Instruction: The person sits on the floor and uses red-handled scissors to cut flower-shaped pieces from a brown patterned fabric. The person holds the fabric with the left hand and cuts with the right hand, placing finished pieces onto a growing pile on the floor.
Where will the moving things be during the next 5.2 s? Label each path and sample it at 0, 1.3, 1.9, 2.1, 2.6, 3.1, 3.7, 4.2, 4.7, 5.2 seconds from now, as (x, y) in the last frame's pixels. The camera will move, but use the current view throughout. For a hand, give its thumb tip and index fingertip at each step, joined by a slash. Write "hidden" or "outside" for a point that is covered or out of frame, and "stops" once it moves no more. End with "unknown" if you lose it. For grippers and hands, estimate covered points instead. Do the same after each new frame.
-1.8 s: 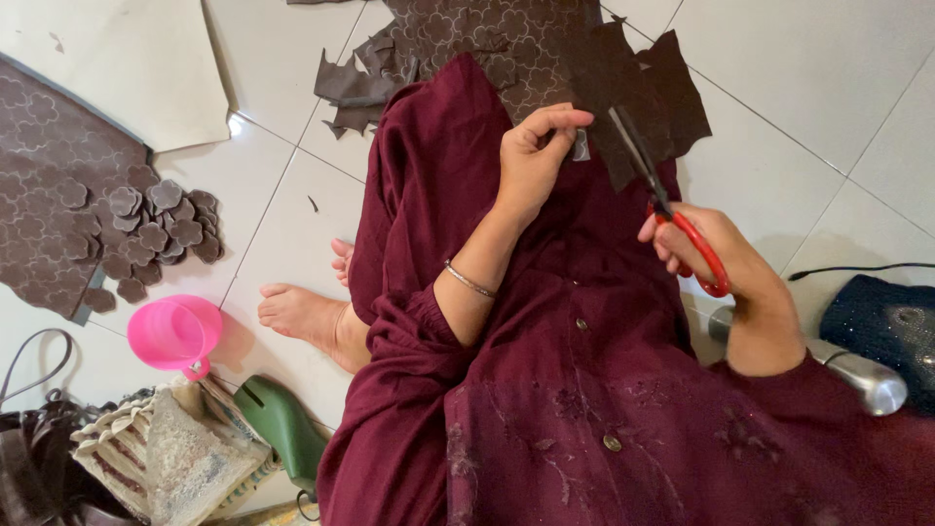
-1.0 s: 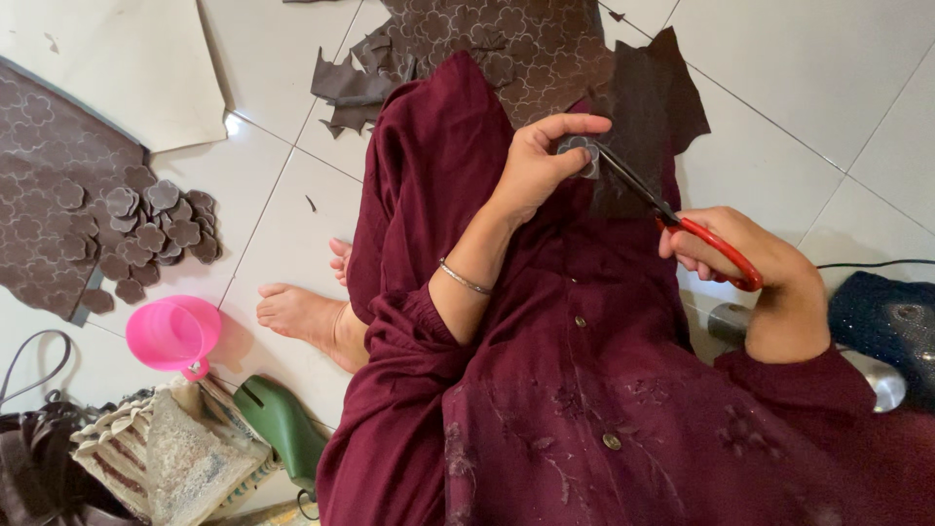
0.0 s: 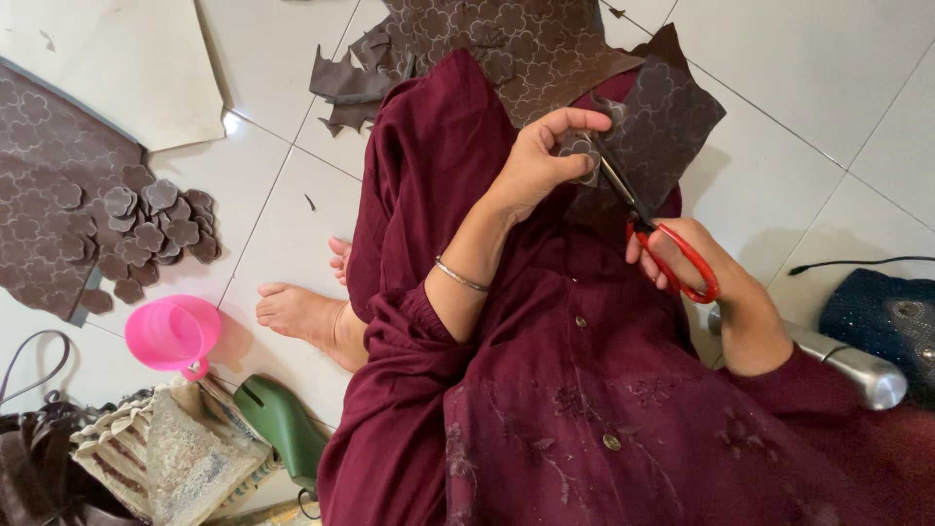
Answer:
red-handled scissors: (643, 221) (661, 141) (639, 162) (631, 163) (628, 166) (641, 174) (649, 159) (625, 173) (625, 173) (651, 162)
brown fabric flower cutout: (580, 153) (600, 159) (587, 132) (588, 131) (589, 135) (589, 137) (582, 132) (583, 129) (586, 131) (581, 117)
left hand: (589, 163)/(605, 124) (603, 151)/(604, 131) (599, 129)/(599, 122) (600, 130)/(599, 123) (598, 137)/(596, 133) (598, 140)/(594, 137) (594, 128)/(592, 120) (590, 126)/(574, 116) (592, 130)/(576, 119) (587, 125)/(580, 96)
right hand: (659, 231)/(639, 262) (625, 176)/(629, 171) (623, 190)/(613, 171) (621, 194)/(610, 172) (639, 194)/(605, 187) (656, 192)/(633, 208) (656, 180)/(628, 192) (618, 198)/(605, 194) (637, 191)/(612, 207) (652, 182)/(624, 184)

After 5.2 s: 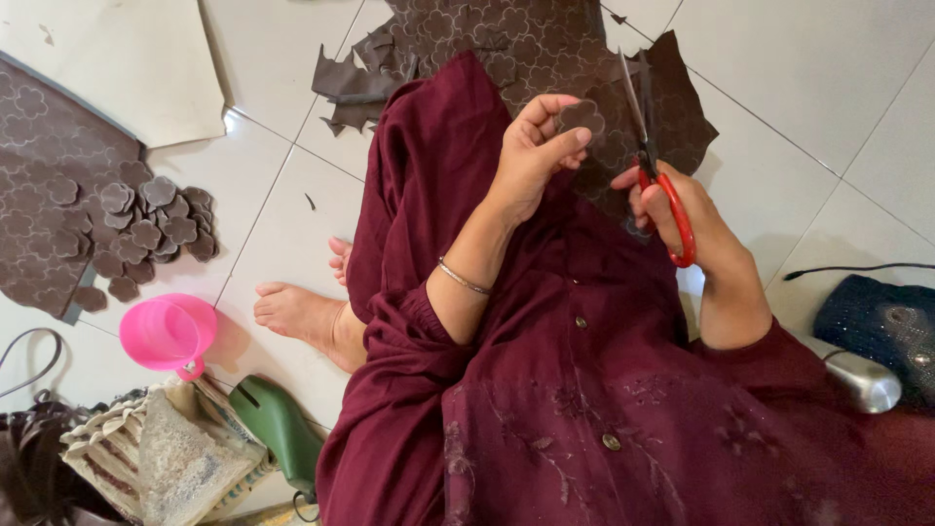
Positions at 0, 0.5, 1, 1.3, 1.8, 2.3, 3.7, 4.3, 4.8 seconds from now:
red-handled scissors: (650, 167) (619, 182) (619, 182) (618, 178) (621, 181) (613, 177) (638, 179) (644, 172) (652, 175)
brown fabric flower cutout: (581, 121) (578, 129) (579, 131) (580, 132) (579, 134) (578, 133) (588, 141) (583, 141) (586, 134)
left hand: (587, 129)/(581, 100) (590, 130)/(577, 113) (592, 133)/(578, 116) (592, 133)/(578, 116) (593, 137)/(581, 116) (591, 131)/(576, 117) (598, 146)/(594, 139) (592, 142)/(595, 136) (590, 139)/(591, 124)
right hand: (651, 186)/(622, 188) (609, 205)/(601, 195) (615, 205)/(599, 198) (629, 205)/(600, 204) (631, 206)/(603, 205) (627, 201)/(599, 210) (630, 210)/(624, 201) (648, 195)/(634, 210) (636, 202)/(636, 200)

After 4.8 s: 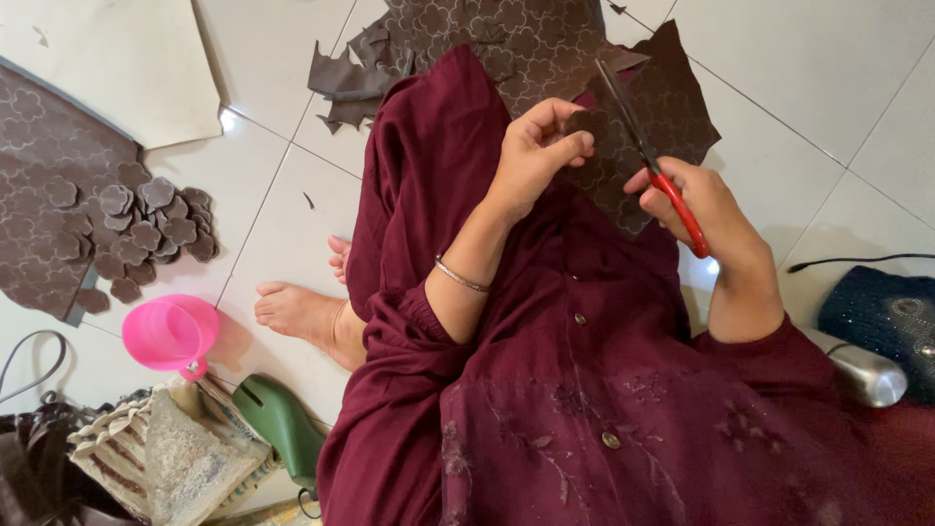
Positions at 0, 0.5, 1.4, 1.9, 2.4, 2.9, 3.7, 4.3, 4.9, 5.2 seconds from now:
red-handled scissors: (653, 168) (672, 133) (632, 179) (626, 177) (623, 175) (625, 179) (628, 181) (621, 177) (643, 178) (642, 179)
brown fabric flower cutout: (586, 127) (609, 149) (584, 133) stops
left hand: (590, 133)/(591, 117) (608, 154)/(608, 139) (595, 133)/(590, 126) (595, 133)/(586, 132) (594, 132)/(586, 132) (595, 134)/(584, 134) (593, 135)/(577, 135) (593, 133)/(579, 135) (599, 142)/(597, 140) (598, 142)/(593, 140)
right hand: (637, 195)/(638, 194) (632, 158)/(639, 159) (613, 204)/(612, 190) (616, 201)/(606, 197) (627, 193)/(598, 199) (631, 198)/(601, 201) (629, 198)/(613, 214) (642, 199)/(625, 222) (636, 204)/(628, 201) (643, 203)/(635, 213)

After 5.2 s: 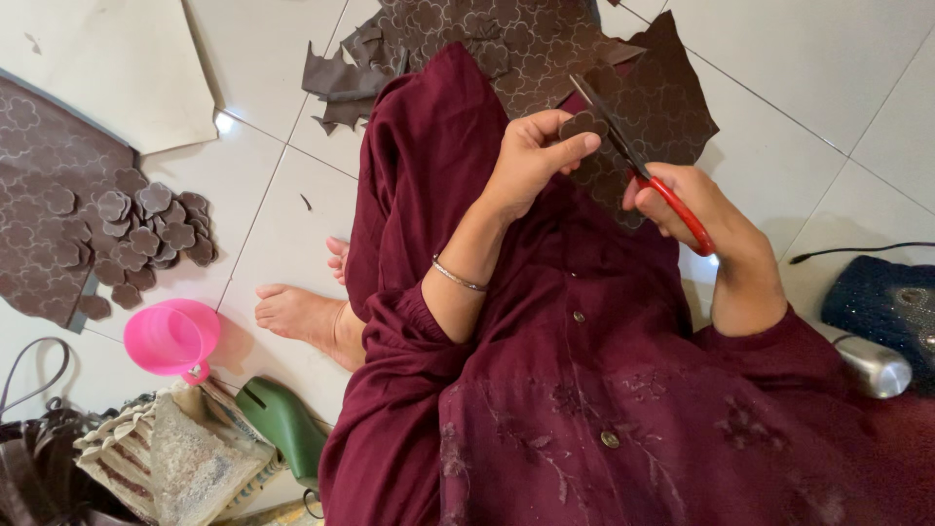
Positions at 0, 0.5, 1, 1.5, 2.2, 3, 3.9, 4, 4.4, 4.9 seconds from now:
red-handled scissors: (641, 172) (650, 179) (643, 180) (649, 160) (643, 104) (615, 164) (644, 145) (675, 136) (713, 124) (705, 143)
brown fabric flower cutout: (581, 130) (588, 144) (587, 147) (585, 138) (589, 142) (578, 122) (531, 94) (422, 70) (165, 196) hidden
brown flower-patterned fabric sheet: (654, 110) (654, 110) (654, 110) (654, 110) (654, 110) (654, 110) (654, 110) (654, 110) (654, 110) (639, 129)
left hand: (596, 136)/(591, 134) (600, 154)/(595, 159) (597, 157)/(594, 160) (595, 144)/(595, 146) (605, 148)/(594, 144) (592, 115)/(579, 111) (543, 90)/(538, 76) (429, 74)/(422, 61) (126, 186)/(91, 211) (642, 69)/(603, 26)
right hand: (642, 197)/(634, 207) (643, 208)/(633, 200) (649, 203)/(638, 217) (647, 176)/(634, 197) (612, 132)/(620, 137) (604, 186)/(596, 181) (658, 172)/(611, 173) (690, 156)/(635, 163) (724, 142)/(671, 156) (705, 158)/(665, 171)

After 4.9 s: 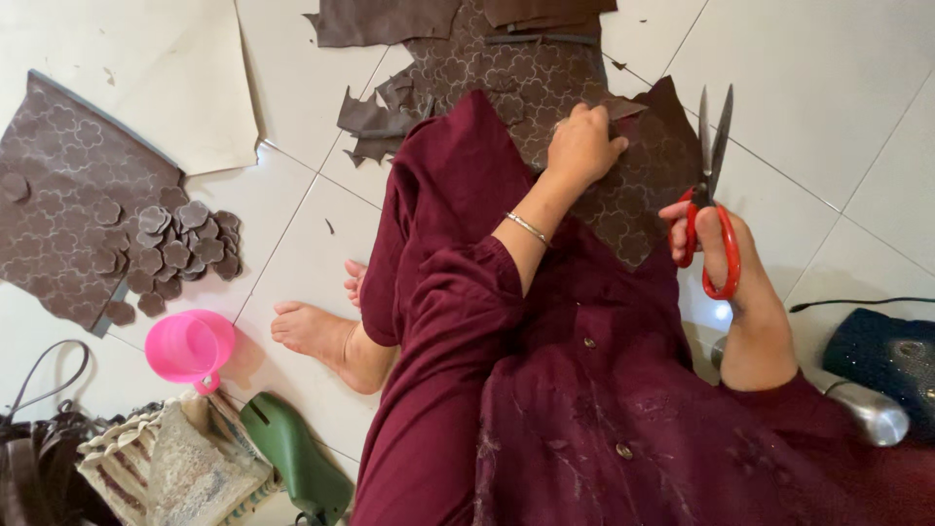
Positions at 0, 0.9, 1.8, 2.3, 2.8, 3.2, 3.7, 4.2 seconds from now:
red-handled scissors: (704, 193) (656, 252) (679, 269) (741, 190) (733, 190) (720, 181) (684, 248) (648, 234)
brown flower-patterned fabric sheet: (641, 175) (583, 117) (590, 106) (623, 167) (642, 136) (624, 135) (590, 108) (590, 113)
left hand: (645, 125)/(610, 85) (580, 164)/(567, 132) (559, 177)/(569, 149) (536, 208)/(585, 171) (545, 165)/(581, 162) (589, 174)/(582, 200) (567, 143)/(578, 151) (569, 151)/(574, 167)
right hand: (705, 206)/(667, 218) (659, 263)/(641, 289) (690, 306)/(666, 295) (717, 227)/(701, 186) (676, 200)/(687, 176) (670, 201)/(682, 185) (677, 268)/(656, 263) (647, 261)/(625, 252)

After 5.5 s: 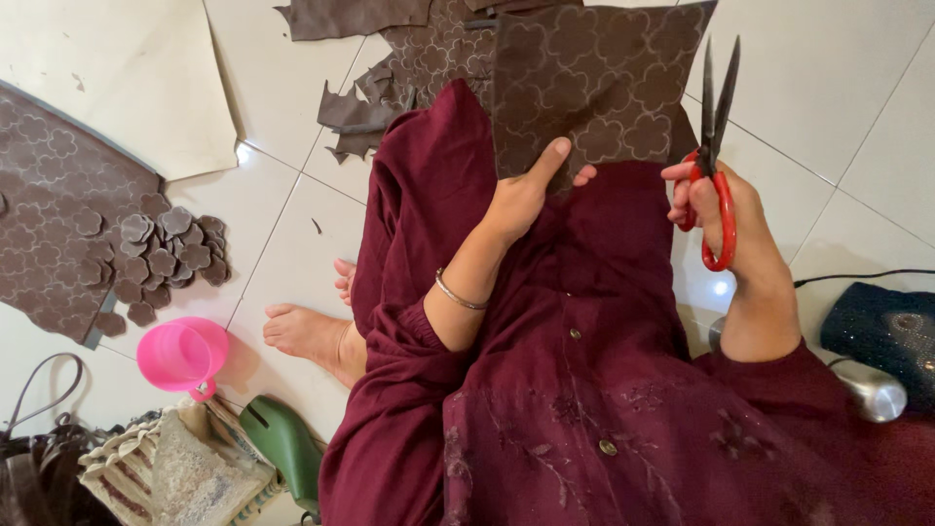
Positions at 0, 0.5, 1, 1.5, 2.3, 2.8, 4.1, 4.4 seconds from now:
red-handled scissors: (707, 161) (628, 194) (629, 183) stops
brown flower-patterned fabric sheet: (590, 88) (567, 86) (562, 86) (560, 82) (549, 93) (542, 98) (561, 102) (569, 101)
left hand: (563, 143)/(577, 141) (562, 144)/(585, 141) (560, 145)/(581, 143) (560, 146)/(578, 152) (567, 154)/(579, 155) (570, 157)/(583, 164) (575, 162)/(587, 178) (576, 166)/(586, 178)
right hand: (696, 174)/(671, 178) (626, 231)/(598, 211) (644, 219)/(603, 209) (656, 217)/(609, 219) (652, 228)/(604, 222) (650, 231)/(598, 218) stops

